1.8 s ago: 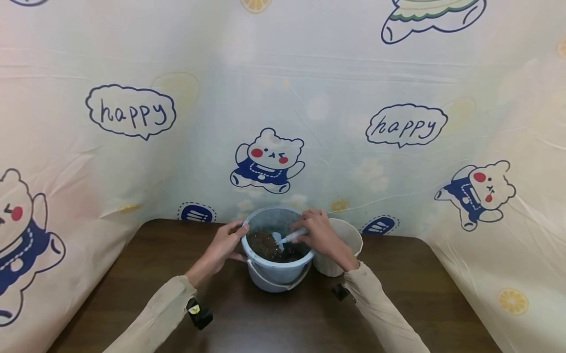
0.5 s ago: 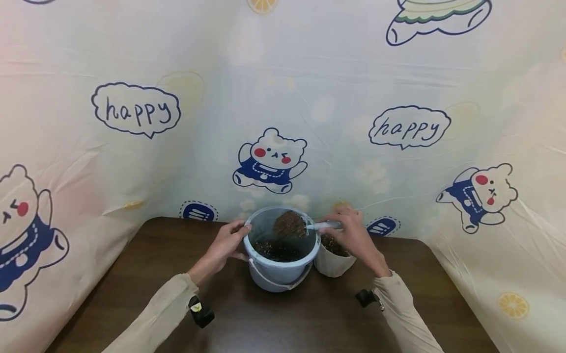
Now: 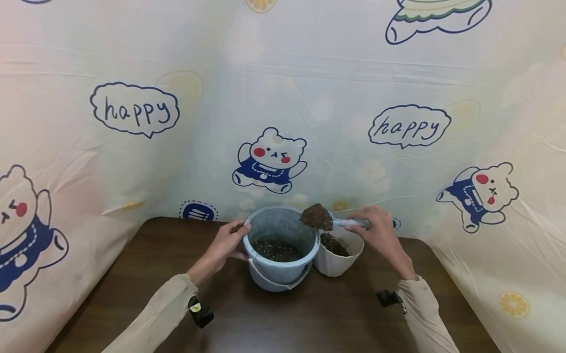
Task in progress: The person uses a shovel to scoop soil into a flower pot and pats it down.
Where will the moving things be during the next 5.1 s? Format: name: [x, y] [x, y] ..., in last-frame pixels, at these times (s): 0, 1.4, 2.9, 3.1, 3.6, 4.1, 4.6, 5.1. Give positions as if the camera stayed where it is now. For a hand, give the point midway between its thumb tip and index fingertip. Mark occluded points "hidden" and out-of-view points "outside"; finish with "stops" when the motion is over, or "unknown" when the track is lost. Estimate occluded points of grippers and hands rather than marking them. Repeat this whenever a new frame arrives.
small light blue shovel: [334, 222] [369, 223] [292, 241] [292, 241] [291, 242] [288, 247] [284, 243] [283, 246]
right hand: [338, 225] [377, 223] [291, 227] [292, 228] [292, 229] [285, 241] [283, 239] [279, 243]

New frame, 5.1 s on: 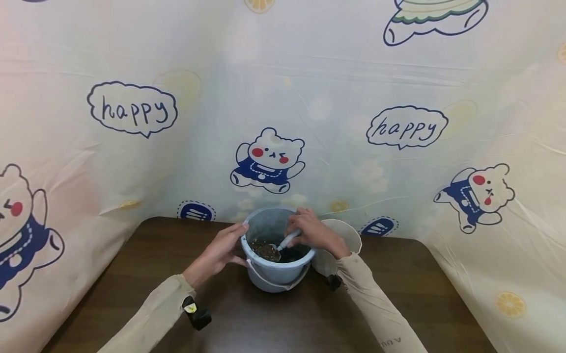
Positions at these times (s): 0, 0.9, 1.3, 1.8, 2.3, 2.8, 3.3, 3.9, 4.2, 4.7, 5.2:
small light blue shovel: [281, 246] [285, 233] [293, 227] [315, 219] [348, 216] [361, 225] [363, 223] [362, 223] [354, 229] [340, 220] [297, 230]
right hand: [277, 243] [287, 230] [295, 226] [318, 221] [352, 219] [366, 226] [370, 221] [370, 223] [361, 228] [349, 224] [302, 223]

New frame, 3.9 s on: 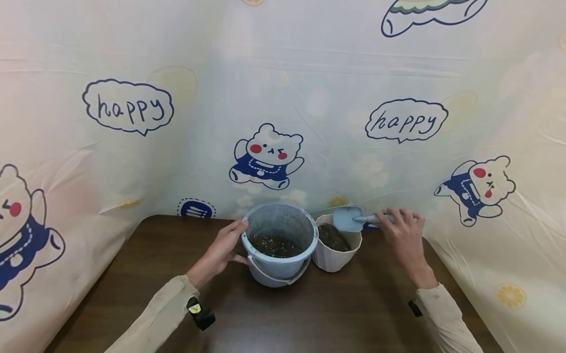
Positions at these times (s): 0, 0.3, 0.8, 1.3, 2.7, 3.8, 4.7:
small light blue shovel: [362, 219] [354, 225] [340, 216] [296, 227] [280, 239] [279, 232] [288, 226]
right hand: [370, 218] [360, 223] [348, 220] [302, 220] [284, 229] [279, 227] [292, 223]

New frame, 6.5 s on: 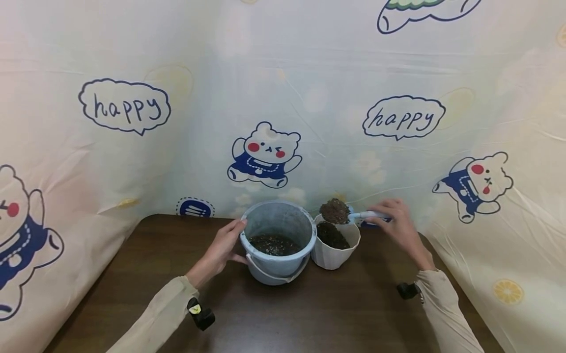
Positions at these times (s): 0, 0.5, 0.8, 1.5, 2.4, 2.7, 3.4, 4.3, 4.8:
small light blue shovel: [353, 215] [363, 211] [360, 209] [344, 202] [297, 221] [285, 232] [276, 236] [276, 245] [281, 242]
right hand: [360, 216] [370, 211] [371, 208] [356, 205] [304, 214] [290, 218] [282, 226] [274, 242] [281, 237]

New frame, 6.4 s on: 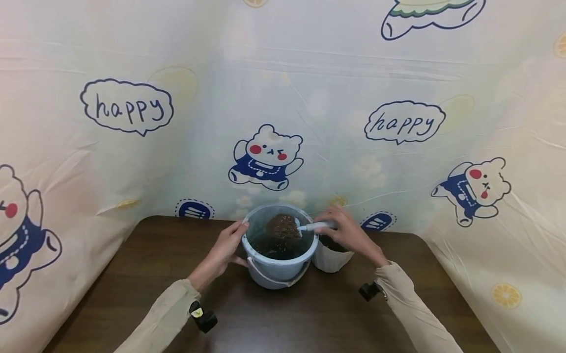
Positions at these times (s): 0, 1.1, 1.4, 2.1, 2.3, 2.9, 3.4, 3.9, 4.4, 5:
small light blue shovel: [302, 227] [348, 216] [355, 222] [354, 220] [356, 216] [317, 215] [298, 231] [289, 240] [288, 248] [285, 248]
right hand: [306, 229] [356, 222] [361, 225] [365, 220] [366, 218] [329, 215] [305, 221] [289, 224] [285, 239] [281, 242]

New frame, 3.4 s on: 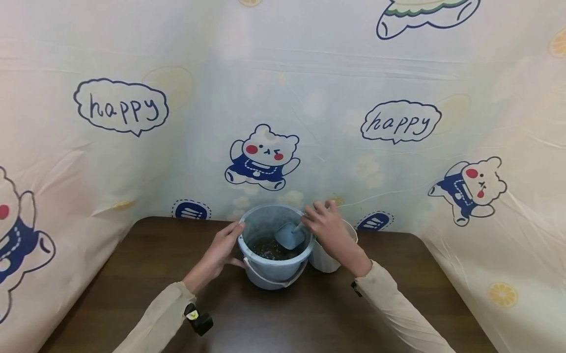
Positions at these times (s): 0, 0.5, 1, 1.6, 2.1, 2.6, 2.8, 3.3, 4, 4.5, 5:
small light blue shovel: [294, 231] [286, 240] [284, 249] [282, 248] [280, 241] [280, 233] [283, 230] [296, 223] [328, 215] [353, 219] [357, 221]
right hand: [302, 221] [286, 224] [282, 239] [278, 243] [280, 234] [281, 230] [285, 227] [299, 221] [334, 214] [359, 220] [362, 221]

